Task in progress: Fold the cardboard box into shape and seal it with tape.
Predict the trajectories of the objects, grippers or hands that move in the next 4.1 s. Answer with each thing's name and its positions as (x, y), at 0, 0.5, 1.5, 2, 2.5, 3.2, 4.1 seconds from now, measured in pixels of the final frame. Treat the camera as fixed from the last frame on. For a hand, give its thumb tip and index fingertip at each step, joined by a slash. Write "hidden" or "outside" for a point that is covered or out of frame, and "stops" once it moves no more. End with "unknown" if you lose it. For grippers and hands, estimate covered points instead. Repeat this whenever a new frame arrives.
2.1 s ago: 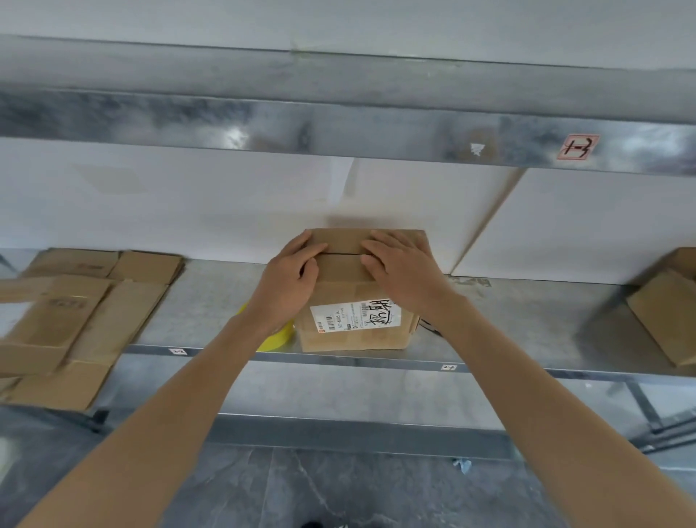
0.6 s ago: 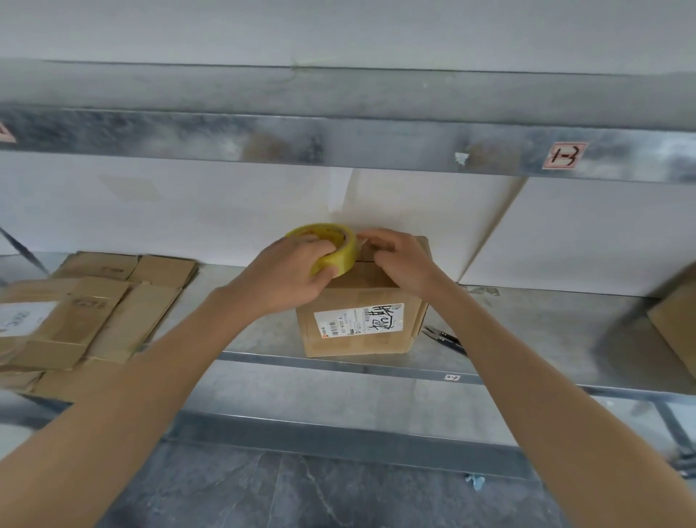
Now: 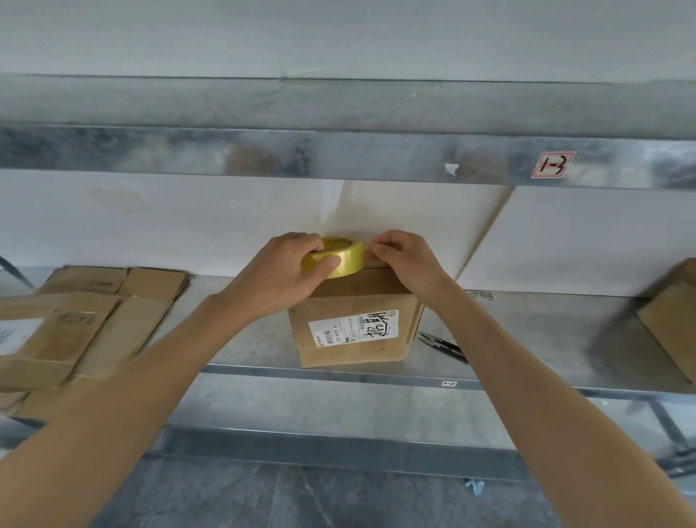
yellow roll of clear tape: (333, 258) (337, 244) (366, 255) (369, 263) (348, 243) (345, 245) (344, 236)
left hand: (339, 256)/(321, 266) (338, 232)/(320, 251) (353, 237)/(330, 251) (360, 276)/(344, 282) (358, 218)/(322, 239) (335, 221)/(316, 249) (348, 218)/(314, 243)
right hand: (375, 248)/(367, 251) (406, 244)/(402, 241) (422, 254)/(425, 251) (424, 253)/(427, 252) (437, 262)/(439, 255) (424, 269)/(423, 266) (353, 295)/(355, 233)

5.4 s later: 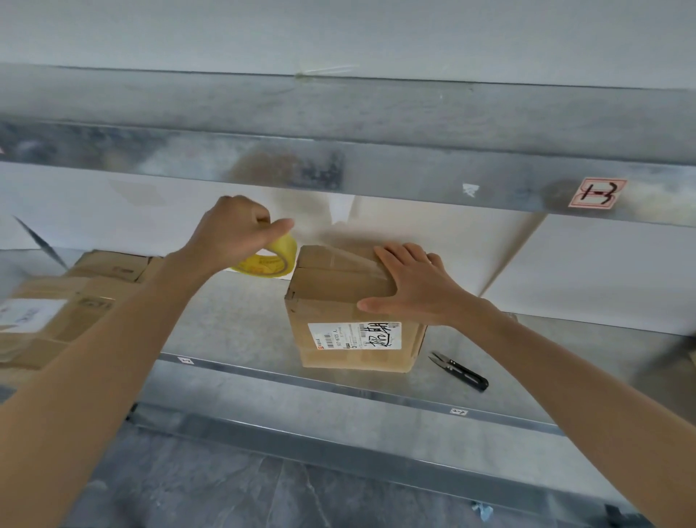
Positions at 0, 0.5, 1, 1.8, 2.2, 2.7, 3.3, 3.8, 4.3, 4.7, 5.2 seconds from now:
brown cardboard box with white label: (358, 309) (352, 308) (347, 308) (335, 310) (340, 326) (360, 337) (343, 344) (334, 334) stops
yellow roll of clear tape: (264, 254) (268, 284) (277, 292) (246, 322) (291, 401) (349, 439) (344, 452) (356, 438) (355, 428) stops
black thread snips: (460, 371) (460, 371) (460, 371) (460, 371) (460, 371) (460, 371) (460, 371) (455, 370) (450, 369) (426, 336) (384, 373)
left hand: (292, 218)/(253, 240) (290, 250)/(258, 276) (291, 255)/(270, 283) (268, 303)/(265, 314) (307, 372)/(319, 354) (361, 399)/(363, 383) (352, 388)/(361, 395) (352, 389)/(364, 394) (340, 393)/(358, 394) (340, 391)/(356, 396) (345, 391)/(358, 390)
right hand: (359, 302)/(373, 247) (359, 303)/(373, 248) (353, 318)/(358, 266) (275, 323)/(336, 273) (336, 356)/(339, 285) (379, 368)/(361, 306) (366, 360)/(339, 302) (386, 362)/(396, 300) (457, 370)/(468, 366) (426, 338)/(427, 346) (380, 369)/(385, 375)

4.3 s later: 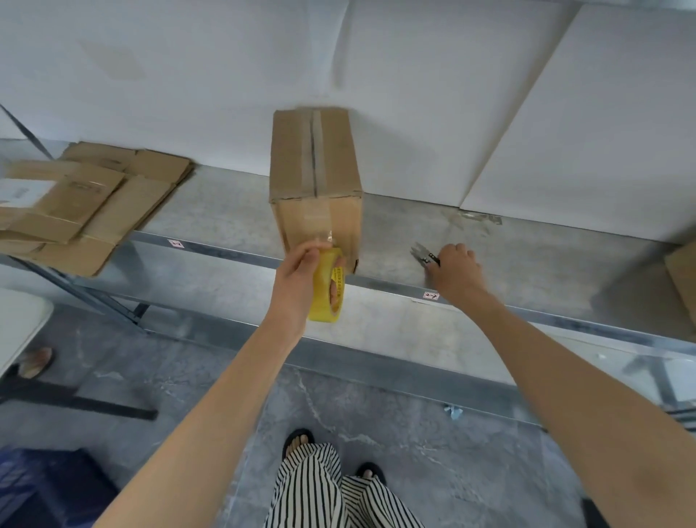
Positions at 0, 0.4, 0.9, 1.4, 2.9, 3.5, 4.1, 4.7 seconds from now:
brown cardboard box with white label: (316, 187) (316, 187) (316, 187) (316, 187) (301, 188) stops
yellow roll of clear tape: (327, 284) (327, 284) (326, 283) (324, 281) (305, 295) (294, 262) (217, 245) (213, 211)
black thread snips: (427, 257) (397, 191) (354, 226) (353, 221) (398, 258) stops
left hand: (315, 255)/(331, 252) (315, 253)/(328, 253) (319, 251)/(331, 248) (318, 245)/(330, 244) (314, 268)/(320, 261) (294, 255)/(295, 249) (226, 207)/(197, 251) (225, 182)/(207, 211)
right hand: (434, 259)/(446, 259) (399, 201)/(400, 208) (352, 227)/(358, 237) (352, 225)/(354, 231) (313, 219)/(304, 162) (315, 207)/(312, 212) (381, 157)/(378, 158) (379, 174)/(377, 174)

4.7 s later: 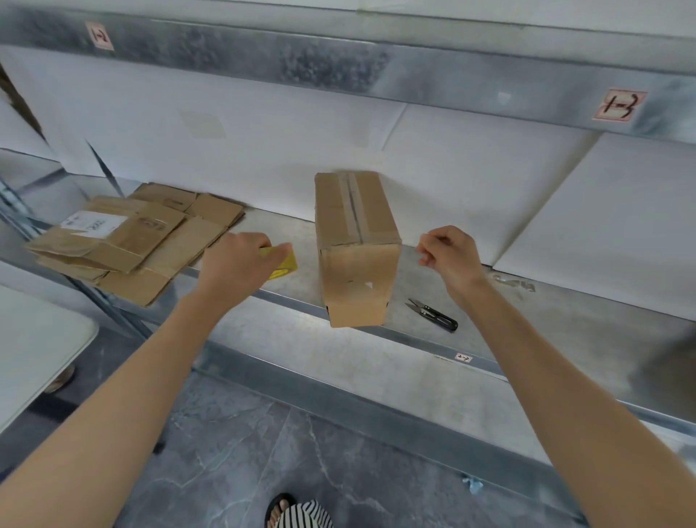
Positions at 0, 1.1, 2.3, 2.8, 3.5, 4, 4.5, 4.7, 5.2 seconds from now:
brown cardboard box with white label: (357, 246) (349, 245) (341, 253) (354, 245) (354, 245) (354, 245) (354, 245) (354, 245) (349, 243)
yellow roll of clear tape: (272, 262) (306, 278) (354, 329) (362, 327) (369, 328) (369, 327) (368, 327) (369, 326) (349, 334)
black thread snips: (434, 315) (434, 315) (434, 315) (425, 309) (450, 293) (410, 298) (428, 316) (417, 312) (417, 312)
left hand: (286, 239)/(266, 262) (309, 267)/(292, 289) (371, 298)/(369, 285) (370, 293)/(383, 297) (380, 288)/(386, 299) (380, 289)/(388, 299) (380, 288)/(386, 298) (379, 288)/(385, 296) (363, 305)/(364, 313)
right hand: (423, 240)/(422, 240) (324, 247)/(361, 215) (344, 246)/(354, 207) (418, 312)/(430, 305) (435, 285)/(432, 302) (404, 292)/(402, 311) (430, 319)/(430, 323) (417, 293)/(424, 276) (380, 266)/(374, 230)

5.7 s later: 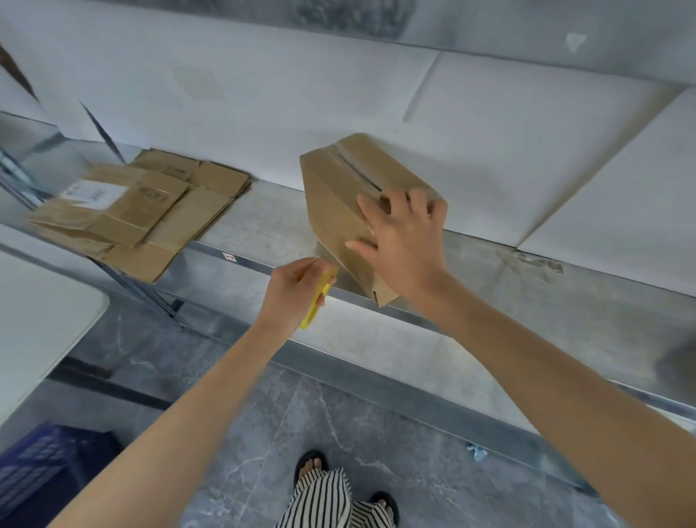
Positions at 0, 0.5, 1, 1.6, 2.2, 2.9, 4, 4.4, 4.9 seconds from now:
brown cardboard box with white label: (362, 216) (359, 216) (358, 217) (356, 212) (354, 213) (354, 214) (348, 233) (357, 240) (365, 226)
yellow roll of clear tape: (315, 298) (267, 231) (260, 229) (262, 234) stops
left hand: (321, 265)/(331, 281) (274, 234)/(282, 222) (285, 248)/(287, 224) (358, 197)/(349, 191) (336, 203)/(325, 180) (326, 197)/(300, 186) (317, 208)/(284, 180) (300, 179)/(289, 160) (368, 203)/(331, 179)
right hand: (350, 248)/(372, 216) (365, 184)/(381, 161) (354, 183)/(389, 186) (354, 216)/(372, 195) (358, 213)/(375, 185) (383, 201)/(371, 191) (407, 186)/(412, 171) (405, 195)/(402, 180) (409, 201)/(396, 182)

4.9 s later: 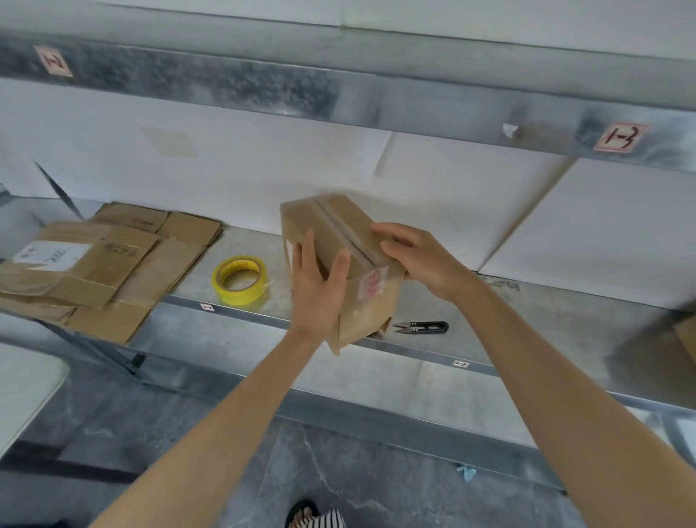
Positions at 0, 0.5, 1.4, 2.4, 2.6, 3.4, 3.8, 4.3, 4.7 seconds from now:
yellow roll of clear tape: (240, 281) (240, 281) (235, 279) (241, 222) (245, 224) (250, 240) (247, 252) (256, 261) (233, 286)
left hand: (346, 248)/(307, 226) (354, 281)/(312, 236) (241, 297)/(247, 281) (241, 247)/(244, 241) (256, 226)/(243, 223) (268, 231)/(237, 245) (263, 242)/(237, 258) (254, 254)/(239, 268) (249, 259)/(213, 283)
right hand: (382, 242)/(367, 225) (357, 258)/(360, 231) (308, 241)/(318, 222) (278, 216)/(275, 218) (301, 215)/(294, 216) (311, 238)/(316, 237) (329, 241)/(319, 235) (342, 232)/(338, 229) (376, 248)/(375, 249)

